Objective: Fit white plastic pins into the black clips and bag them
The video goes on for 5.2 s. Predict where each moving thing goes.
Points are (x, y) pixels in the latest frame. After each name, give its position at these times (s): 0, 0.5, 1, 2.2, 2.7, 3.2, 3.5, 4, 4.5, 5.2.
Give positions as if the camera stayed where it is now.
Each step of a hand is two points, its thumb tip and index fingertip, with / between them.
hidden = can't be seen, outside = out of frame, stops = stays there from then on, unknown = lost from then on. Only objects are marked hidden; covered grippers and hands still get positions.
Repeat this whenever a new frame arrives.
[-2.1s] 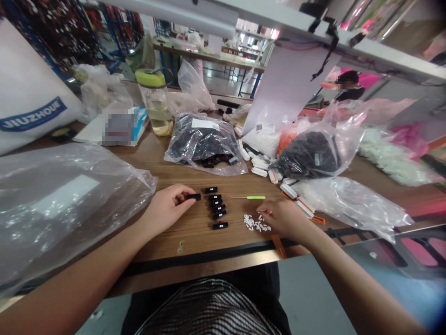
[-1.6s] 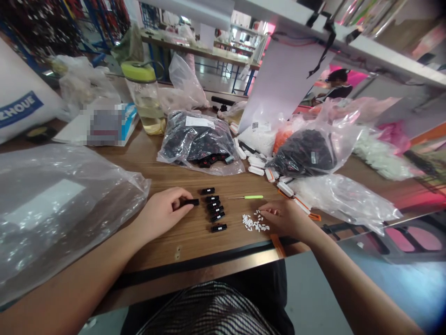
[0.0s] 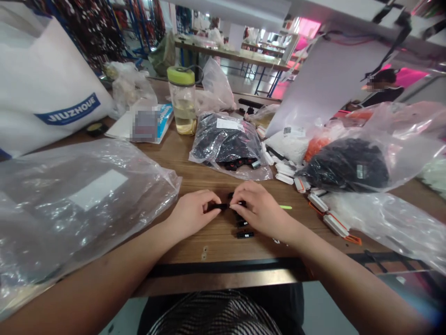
right hand: (236, 204)/(236, 208) (223, 202)/(225, 205) (225, 203)/(222, 207) (288, 223)/(287, 231) (288, 223)/(288, 230) (225, 203)/(226, 207) (223, 204)/(224, 208) (225, 208)/(224, 215) (240, 173)/(236, 172) (238, 171)/(235, 169)

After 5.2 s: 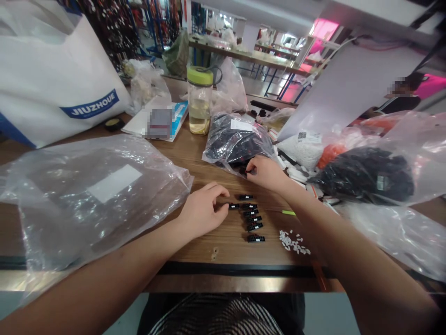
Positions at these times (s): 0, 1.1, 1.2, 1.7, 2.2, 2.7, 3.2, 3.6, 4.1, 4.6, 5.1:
black plastic clip: (244, 170) (224, 209) (228, 218) (229, 225) (230, 224) (225, 226) (225, 226) (225, 226) (229, 225) stops
left hand: (225, 207)/(228, 200) (228, 215)/(227, 209) (228, 224)/(227, 217) (227, 228)/(227, 226) stops
right hand: (249, 174)/(246, 171) (297, 224)/(296, 231) (301, 230)/(298, 236) (300, 228)/(298, 236) (298, 230)/(301, 241) (236, 223)/(238, 228) (234, 225)/(237, 231) (239, 226)/(235, 231) (292, 222)/(292, 232) (290, 231)/(289, 239) (289, 231)/(290, 239)

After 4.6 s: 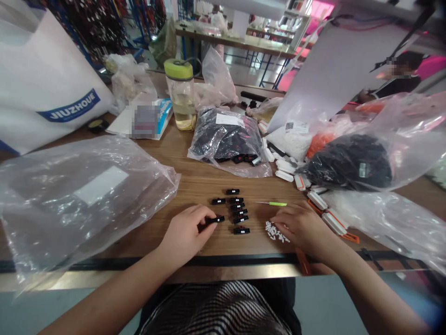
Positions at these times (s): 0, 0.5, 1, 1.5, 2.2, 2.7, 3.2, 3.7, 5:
black plastic clip: (216, 220) (216, 220) (217, 221) (211, 221) (211, 221) (217, 210) stops
black plastic clip: hidden hidden hidden hidden hidden hidden (242, 161) (218, 215) (212, 226)
left hand: (212, 223)/(213, 222) (212, 224)/(213, 222) (212, 225)/(214, 223) (211, 225)/(212, 225) (212, 225)/(213, 223) (212, 214)/(216, 211) (212, 212)/(213, 207) (216, 224)/(218, 213) (210, 229)/(216, 226)
right hand: (276, 221)/(276, 229) (276, 221)/(277, 229) (261, 215)/(264, 221) (220, 219)/(224, 223) (221, 222)/(222, 229) (246, 162)/(240, 159) (244, 164)/(239, 160) (220, 226)/(213, 215) (288, 227)/(289, 236)

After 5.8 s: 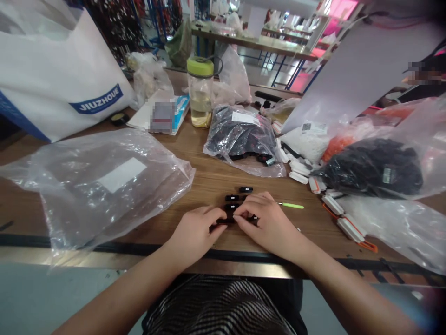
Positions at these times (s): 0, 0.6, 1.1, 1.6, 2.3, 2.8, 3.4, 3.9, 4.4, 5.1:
black plastic clip: (225, 221) (226, 231) (230, 227) (227, 227) (228, 226) (231, 225) (230, 225) (229, 225) (226, 225) (231, 218)
left hand: (222, 225)/(227, 220) (229, 233)/(236, 232) (225, 231)/(228, 230) (226, 231)/(228, 231) (225, 229)/(226, 229) (225, 229)/(226, 227) (226, 228)/(226, 227) (226, 229)/(227, 227) (225, 228)/(226, 228) (226, 222)/(231, 220)
right hand: (238, 215)/(238, 221) (260, 215)/(259, 222) (251, 221)/(250, 228) (238, 225)/(238, 232) (238, 226)/(234, 229) (282, 220)/(278, 222) (299, 227)/(306, 239) (255, 226)/(254, 231) (235, 224)/(234, 228) (257, 196)/(252, 197)

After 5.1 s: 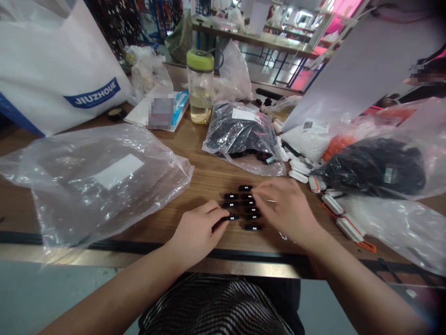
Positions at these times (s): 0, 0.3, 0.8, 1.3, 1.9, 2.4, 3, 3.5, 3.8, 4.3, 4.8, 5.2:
black plastic clip: hidden (265, 157) (267, 157) (232, 230) (229, 229) (231, 229) (226, 231) (226, 231) (231, 230) stops
left hand: (225, 221)/(230, 219) (224, 217)/(229, 213) (225, 216)/(225, 210) (229, 233)/(232, 232) (225, 232)/(226, 231) stops
right hand: (257, 194)/(252, 195) (275, 162)/(272, 159) (275, 162)/(275, 159) (242, 232)/(241, 231) (287, 224)/(283, 228) (283, 224)/(283, 229) (239, 231)/(240, 238) (236, 235)/(236, 241) (271, 217)/(268, 222) (275, 218)/(273, 224) stops

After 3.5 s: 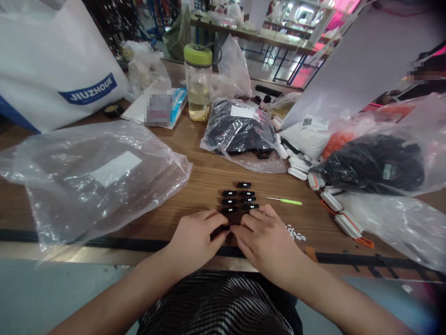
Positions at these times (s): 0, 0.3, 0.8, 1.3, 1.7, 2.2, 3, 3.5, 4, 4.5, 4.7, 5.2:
green-handled pick tool: (286, 201) (286, 201) (286, 201) (286, 201) (286, 201) (286, 201) (286, 201) (290, 200) (386, 266) (302, 182) (310, 179) (271, 213)
right hand: (234, 232)/(234, 237) (270, 214)/(267, 218) (274, 215)/(271, 221) (274, 214)/(273, 220) (273, 213)/(273, 220) (240, 228)/(241, 235) (242, 230)/(240, 233) (298, 205)/(296, 206) (369, 264)/(375, 264) (294, 183)/(290, 187) (295, 178)/(290, 185) (265, 206)/(258, 216)

